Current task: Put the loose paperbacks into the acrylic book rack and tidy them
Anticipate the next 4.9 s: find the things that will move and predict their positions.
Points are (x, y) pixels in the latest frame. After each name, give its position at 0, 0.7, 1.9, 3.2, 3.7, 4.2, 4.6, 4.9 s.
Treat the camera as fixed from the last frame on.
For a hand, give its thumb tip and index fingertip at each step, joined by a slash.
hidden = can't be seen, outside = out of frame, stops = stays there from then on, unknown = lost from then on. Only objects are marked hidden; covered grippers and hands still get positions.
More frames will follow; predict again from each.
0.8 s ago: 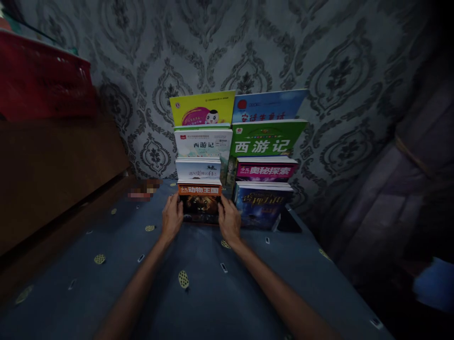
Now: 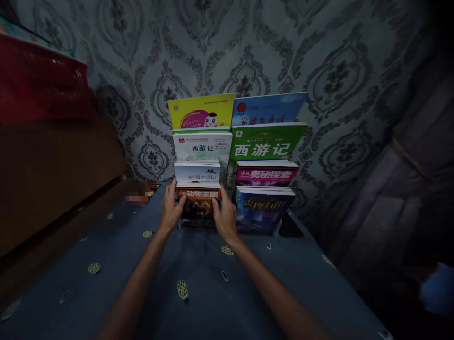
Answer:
red paperback with Great Wall cover: (143, 193) (143, 193) (143, 193) (141, 193) (142, 192) (143, 222) (145, 253) (153, 260)
left hand: (184, 194)/(178, 178) (184, 193)/(178, 178) (182, 202)/(175, 186) (148, 203)/(144, 202) (152, 204)/(150, 200) unknown
right hand: (214, 198)/(217, 182) (214, 198)/(217, 182) (215, 206)/(219, 187) (201, 271)/(192, 266) (202, 271)/(193, 269) (201, 271)/(191, 270) (200, 272)/(191, 272) (203, 268)/(194, 264)

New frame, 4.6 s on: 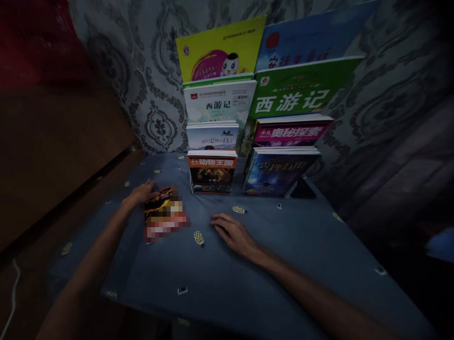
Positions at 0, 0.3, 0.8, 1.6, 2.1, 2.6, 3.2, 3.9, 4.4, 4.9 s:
red paperback with Great Wall cover: (164, 213) (172, 219) (208, 232) (220, 250) stops
left hand: (159, 193)/(158, 187) (159, 207)/(157, 203) (183, 222)/(182, 217) (200, 221)/(205, 214) (199, 223)/(206, 215) (202, 222)/(211, 214) (226, 228)/(235, 222) (233, 275)/(249, 273) (226, 290)/(242, 288) (184, 297)/(194, 278)
right hand: (216, 226)/(207, 226) (218, 224)/(209, 221) (232, 211)/(225, 207) (213, 235)/(204, 228) (220, 237)/(216, 221) (243, 220)/(232, 208) (243, 221)/(236, 202) (242, 223)/(234, 204) (241, 224)/(231, 209) (240, 224)/(230, 215)

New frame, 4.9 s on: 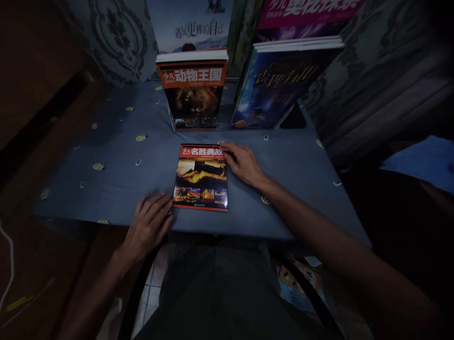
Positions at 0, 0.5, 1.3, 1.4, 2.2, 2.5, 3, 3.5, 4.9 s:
left hand: (169, 215)/(178, 202) (231, 226)/(233, 205) (192, 152)/(194, 140) (193, 152)/(194, 142) (216, 155)/(219, 144) (198, 152)/(199, 143) (193, 153)/(193, 144) (198, 150)/(196, 149) (217, 172)/(210, 172)
right hand: (224, 155)/(215, 147) (225, 154)/(216, 146) (213, 158)/(209, 144) (220, 157)/(216, 142) (222, 157)/(219, 140) (221, 158)/(216, 142) (220, 159)/(217, 142) (226, 153)/(219, 145) (237, 142)/(228, 135)

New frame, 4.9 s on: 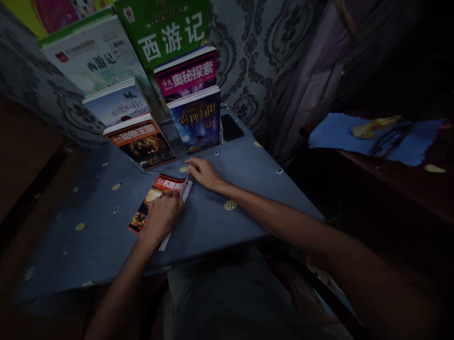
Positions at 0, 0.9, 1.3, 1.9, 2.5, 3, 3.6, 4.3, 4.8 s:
red paperback with Great Wall cover: (159, 206) (162, 218) (162, 212) (168, 210) (166, 209) (161, 205) (158, 202) (159, 201) (156, 204)
left hand: (177, 198)/(175, 199) (157, 196)/(158, 187) (157, 197)/(158, 189) (156, 198)/(156, 194) (156, 198)/(156, 194) (156, 194)/(158, 189) (163, 234)/(163, 211) (152, 229)/(157, 233) (148, 230)/(156, 237)
right hand: (189, 167)/(181, 164) (163, 188)/(154, 185) (176, 187)/(168, 185) (189, 193)/(179, 190) (176, 249)/(159, 251) (180, 194)/(173, 192) (181, 195)/(172, 192) (189, 182)/(181, 177) (187, 183)/(181, 174)

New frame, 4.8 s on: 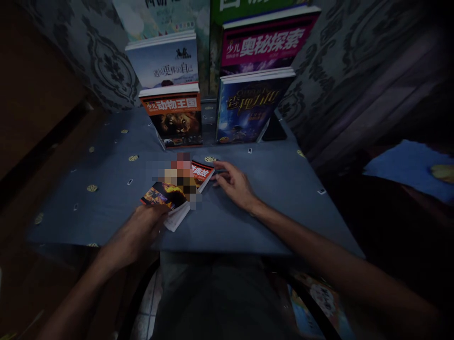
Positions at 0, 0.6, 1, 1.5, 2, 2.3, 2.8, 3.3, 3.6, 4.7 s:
red paperback with Great Wall cover: (177, 188) (183, 195) (202, 190) (201, 190) (202, 192) (197, 191) (196, 190) (196, 190) (196, 190) (181, 189)
left hand: (167, 214)/(171, 223) (170, 187)/(172, 179) (173, 184)/(176, 174) (172, 179)/(176, 169) (174, 179)/(177, 170) (174, 175)/(179, 168) (204, 209)/(221, 203) (201, 223)/(220, 219) (201, 224)/(219, 220) (178, 179)/(186, 190)
right hand: (215, 175)/(210, 164) (201, 187)/(203, 180) (215, 171)/(210, 167) (176, 202)/(170, 205) (201, 164)/(194, 162) (206, 169)/(200, 164) (208, 169)/(200, 164) (215, 188)/(203, 179) (226, 228)/(210, 214) (189, 182)/(189, 167)

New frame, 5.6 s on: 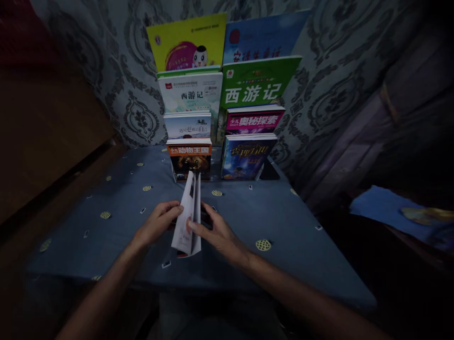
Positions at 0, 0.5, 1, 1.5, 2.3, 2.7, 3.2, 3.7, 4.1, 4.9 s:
red paperback with Great Wall cover: (187, 217) (199, 225) (200, 225) (191, 200) (191, 191) (188, 155) (191, 156) (193, 156) (192, 158) (191, 161)
left hand: (188, 207)/(185, 213) (184, 212)/(181, 204) (180, 206)/(181, 207) (168, 199)/(175, 194) (166, 188)/(172, 190) (166, 155)/(169, 154) (170, 150)/(171, 150) (172, 151)/(174, 150) (172, 151)/(173, 150) (172, 156)/(168, 138)
right hand: (189, 222)/(187, 199) (206, 212)/(204, 209) (213, 209)/(207, 208) (217, 205)/(210, 205) (216, 196)/(213, 201) (212, 157)/(207, 158) (210, 154)/(205, 153) (209, 157)/(207, 156) (209, 157)/(205, 155) (209, 162)/(207, 159)

